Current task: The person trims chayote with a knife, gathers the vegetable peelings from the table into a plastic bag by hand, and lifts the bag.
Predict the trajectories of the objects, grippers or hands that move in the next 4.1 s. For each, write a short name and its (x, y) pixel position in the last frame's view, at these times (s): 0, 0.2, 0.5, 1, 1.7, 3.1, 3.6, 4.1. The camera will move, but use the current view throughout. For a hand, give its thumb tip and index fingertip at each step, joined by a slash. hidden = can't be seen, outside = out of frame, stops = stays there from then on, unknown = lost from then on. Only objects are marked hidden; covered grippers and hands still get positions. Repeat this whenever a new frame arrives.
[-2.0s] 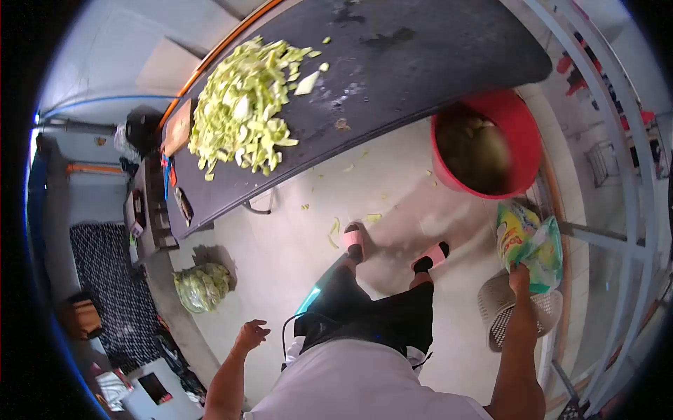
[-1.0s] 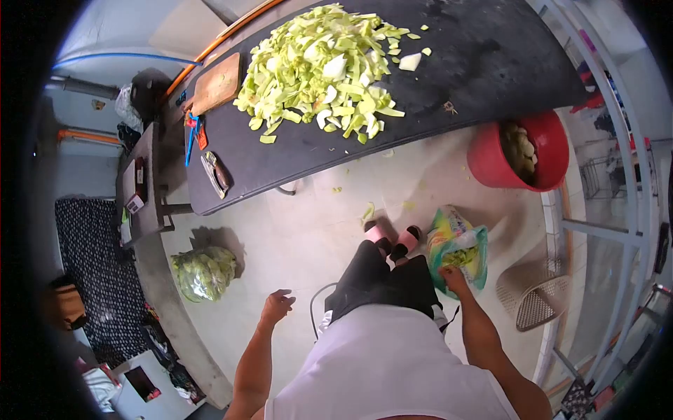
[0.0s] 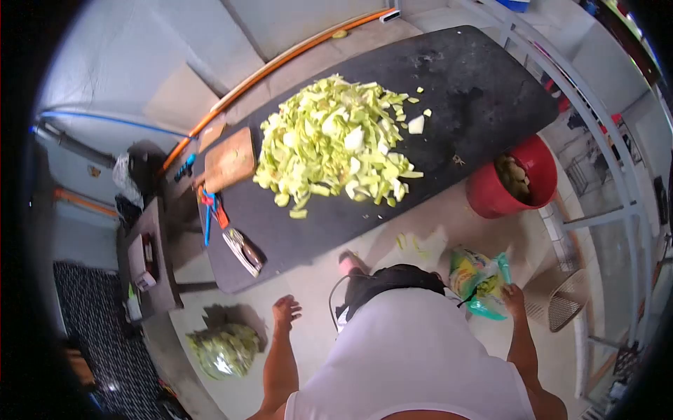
green and yellow printed plastic bag: (480, 281) (478, 282) (483, 281) (485, 284) (487, 259) (466, 238) (465, 222) (460, 218)
left hand: (293, 297)/(293, 296) (294, 289)/(293, 287) (316, 244)/(316, 243) (475, 260)/(474, 256) (456, 249)/(452, 243) (460, 225)/(456, 226) (444, 212)/(430, 209) (429, 220)/(420, 227)
right hand: (502, 288)/(504, 288) (477, 320)/(477, 323) (502, 311)/(507, 312) (505, 308)/(499, 321) (527, 269)/(517, 275) (500, 244)/(502, 247) (498, 210)/(505, 203) (491, 196)/(492, 194)

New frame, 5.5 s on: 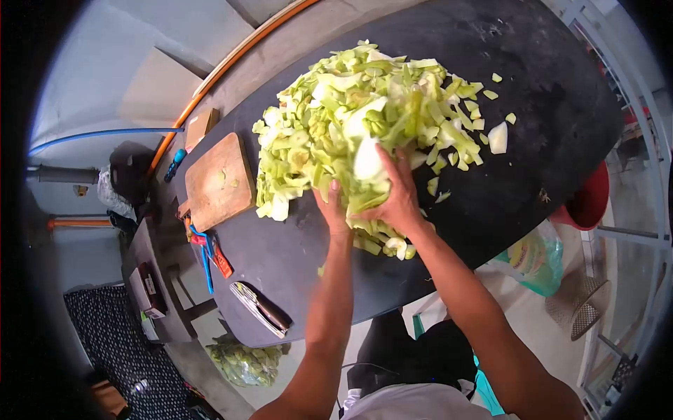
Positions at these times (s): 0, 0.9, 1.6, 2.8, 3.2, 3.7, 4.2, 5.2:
pile of green chayote peelings: (363, 142) (413, 175) (509, 245) (358, 140) (369, 156) (359, 157) (501, 244) (375, 150)
left hand: (330, 182)/(321, 169) (459, 236)/(467, 199) (528, 239)/(528, 233) (315, 138)/(299, 129) (333, 147)/(345, 137) (341, 165)/(365, 144) (550, 259)/(552, 241) (497, 263)/(486, 269)
right hand: (354, 217)/(382, 146) (469, 257)/(499, 196) (542, 244)/(543, 228) (382, 175)/(392, 103) (354, 199)/(376, 128) (384, 235)/(409, 137) (555, 312)/(590, 248) (525, 299)/(524, 299)

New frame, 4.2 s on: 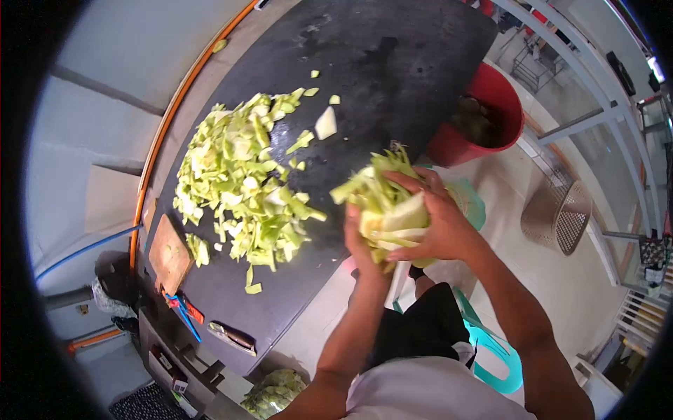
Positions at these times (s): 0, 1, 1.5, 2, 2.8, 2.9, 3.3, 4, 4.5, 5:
green and yellow printed plastic bag: (466, 204) (436, 201) (442, 205) stops
pile of green chayote peelings: (387, 208) (243, 185) (243, 185) (260, 199) (375, 209) (408, 206) (417, 197) (240, 158) (256, 166) (231, 171)
left hand: (346, 209)/(366, 188) (398, 226)/(392, 235) (276, 285)/(229, 285) (227, 216)/(232, 199) (346, 208)/(369, 181) (390, 198)/(408, 178) (406, 195)/(404, 188) (163, 166)/(174, 166) (201, 162)/(211, 162) (174, 175)/(191, 160)
right hand: (395, 255)/(394, 175) (451, 246)/(452, 246) (359, 195)/(357, 132) (250, 242)/(235, 198) (369, 229)/(371, 181) (408, 219)/(412, 180) (437, 192)/(440, 175) (246, 140)/(250, 96) (218, 194)/(212, 148) (190, 197)/(185, 151)

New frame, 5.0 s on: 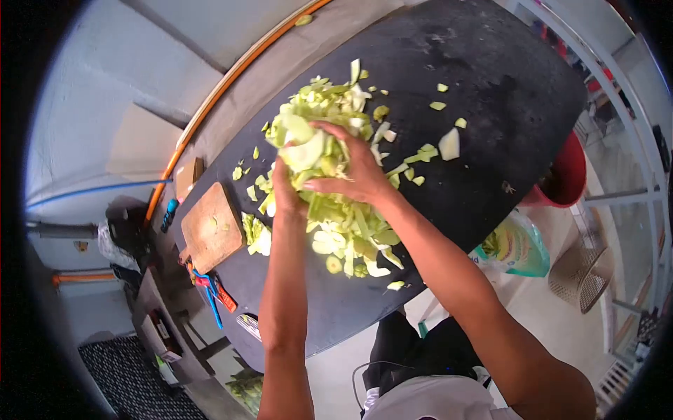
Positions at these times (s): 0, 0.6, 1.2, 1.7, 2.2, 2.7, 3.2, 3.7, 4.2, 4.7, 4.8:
pile of green chayote peelings: (316, 157) (431, 204) (337, 177) (337, 177) (343, 161) (344, 185) (340, 191) (496, 252) (488, 232) (341, 158) (339, 148)
left hand: (281, 148)/(304, 136) (475, 225)/(479, 205) (466, 241)/(455, 243) (420, 289)/(375, 267) (267, 230)/(249, 217) (316, 192)/(308, 177) (316, 205)/(324, 178) (497, 246)/(510, 227) (494, 233)/(491, 231) (406, 255)/(347, 232) (408, 225)/(354, 196)
right hand: (311, 185)/(319, 125) (524, 264)/(546, 203) (514, 247)/(518, 224) (463, 273)/(477, 221) (379, 240)/(391, 172) (325, 231)/(329, 173) (336, 233)/(344, 181) (518, 276)/(536, 234) (506, 239)/(516, 215) (505, 208)/(521, 186) (478, 181)/(494, 153)

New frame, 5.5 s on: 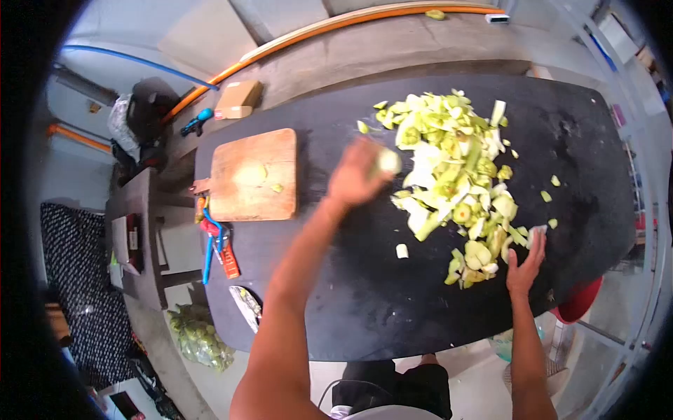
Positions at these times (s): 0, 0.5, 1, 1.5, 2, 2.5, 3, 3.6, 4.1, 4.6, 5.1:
pile of green chayote peelings: (452, 173) (451, 166) (461, 176) (499, 227) (468, 201) (545, 312) (513, 323) (477, 248) (469, 219) (454, 197) (457, 217)
left hand: (387, 176)/(377, 146) (388, 182)/(375, 157) (498, 154)/(484, 124) (520, 228)/(513, 203) (488, 196)/(499, 193) (557, 320)/(566, 309) (506, 320)/(509, 316) (452, 350)/(446, 327) (452, 254)/(473, 217) (449, 179)/(454, 170) (439, 211)/(464, 201)
right hand: (511, 249)/(538, 230) (511, 249)/(536, 230) (504, 253)/(540, 230) (479, 251)/(532, 226) (495, 253)/(554, 232) (565, 364)/(594, 349) (515, 342)/(528, 322) (514, 338)/(549, 313) (463, 266)/(508, 223) (433, 225)/(481, 184) (444, 251)/(484, 210)

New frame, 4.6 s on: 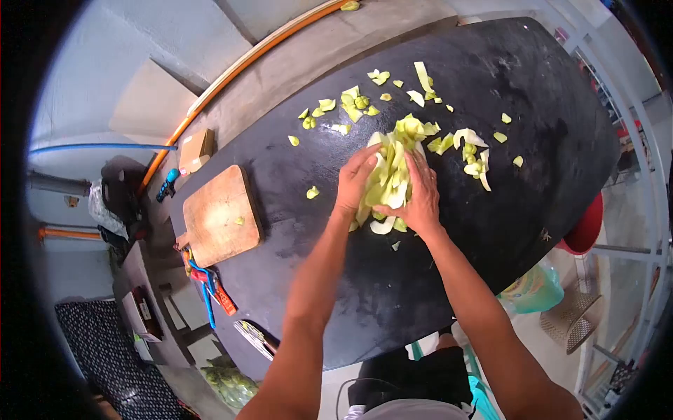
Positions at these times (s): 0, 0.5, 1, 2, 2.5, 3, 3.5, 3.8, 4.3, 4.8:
pile of green chayote peelings: (389, 173) (393, 191) (544, 303) (436, 185) (408, 159) (403, 161) (395, 160) (409, 202) (441, 232) (495, 262)
left hand: (375, 158)/(382, 147) (364, 193)/(391, 174) (528, 304)/(544, 284) (519, 308)/(524, 296) (433, 207)/(418, 163) (315, 118)/(297, 102) (374, 112)/(377, 100) (413, 172)/(419, 157) (430, 228)/(424, 208) (431, 258)/(447, 226)
right hand: (379, 208)/(409, 151) (382, 230)/(403, 176) (540, 329)/(561, 293) (558, 220)/(569, 204) (431, 189)/(430, 161) (382, 82)/(389, 66) (386, 105)/(389, 103) (429, 168)/(428, 161) (427, 254)/(446, 209) (452, 274)/(471, 244)

